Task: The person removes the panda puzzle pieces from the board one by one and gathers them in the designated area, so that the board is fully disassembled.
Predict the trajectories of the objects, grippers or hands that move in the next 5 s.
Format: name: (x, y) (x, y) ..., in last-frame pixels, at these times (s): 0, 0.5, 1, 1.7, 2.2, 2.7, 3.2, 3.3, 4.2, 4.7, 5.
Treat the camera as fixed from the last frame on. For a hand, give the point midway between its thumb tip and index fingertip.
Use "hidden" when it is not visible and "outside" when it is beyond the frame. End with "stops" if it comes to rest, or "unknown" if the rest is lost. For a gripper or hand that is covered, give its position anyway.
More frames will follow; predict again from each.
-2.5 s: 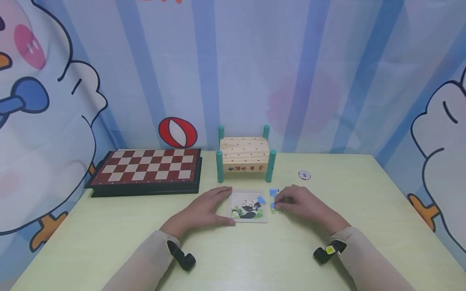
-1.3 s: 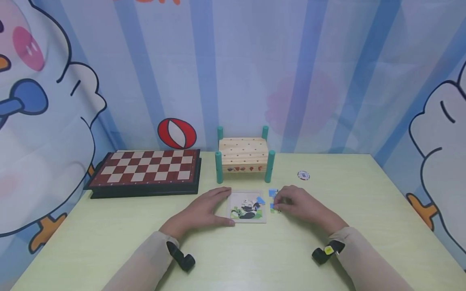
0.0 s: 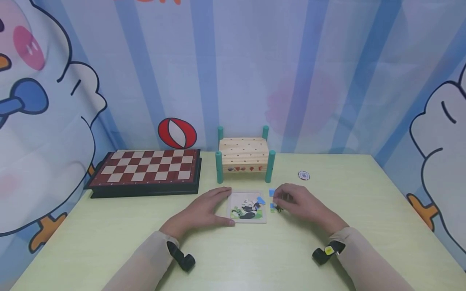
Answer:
right hand: (271, 196) (272, 197) (269, 198) (245, 199) stops

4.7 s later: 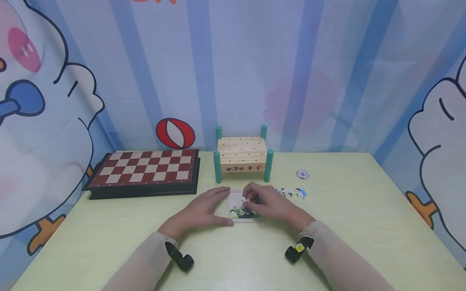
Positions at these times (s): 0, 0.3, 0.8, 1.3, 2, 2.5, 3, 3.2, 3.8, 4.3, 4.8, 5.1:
black and white panda puzzle piece: (246, 201) (246, 201) (246, 201) (247, 201) (267, 199) (287, 201) (291, 203) (291, 203) (291, 206) stops
right hand: (242, 197) (242, 196) (242, 196) (243, 196) (262, 194) (280, 195) (285, 198) stops

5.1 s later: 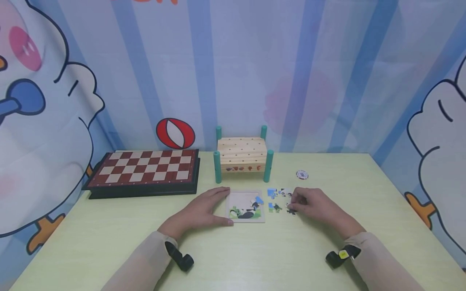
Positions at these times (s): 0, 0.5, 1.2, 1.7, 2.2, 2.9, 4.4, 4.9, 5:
right hand: (285, 201) (285, 201) (285, 195) (283, 196) (277, 197) (262, 193) (255, 196) stops

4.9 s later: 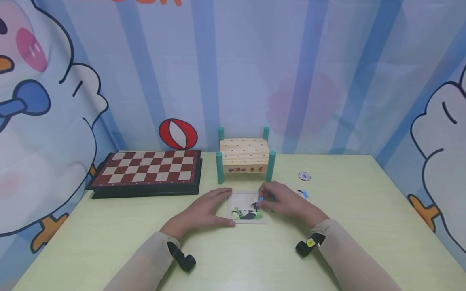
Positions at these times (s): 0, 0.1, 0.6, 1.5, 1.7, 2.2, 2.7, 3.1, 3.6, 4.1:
blue and black panda puzzle piece: (258, 203) (258, 203) (257, 203) (257, 202) (257, 202) (262, 202) (274, 204) (282, 203) (304, 204) (311, 209)
right hand: (256, 197) (255, 198) (254, 198) (255, 197) (255, 197) (259, 197) (270, 198) (277, 199) (297, 200) (304, 204)

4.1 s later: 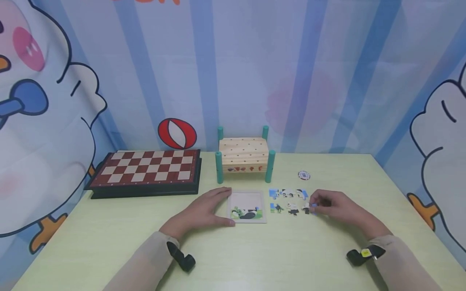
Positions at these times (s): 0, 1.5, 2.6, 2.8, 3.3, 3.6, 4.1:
right hand: (304, 203) (302, 203) (302, 204) (302, 204) (302, 204) (302, 202) (281, 198)

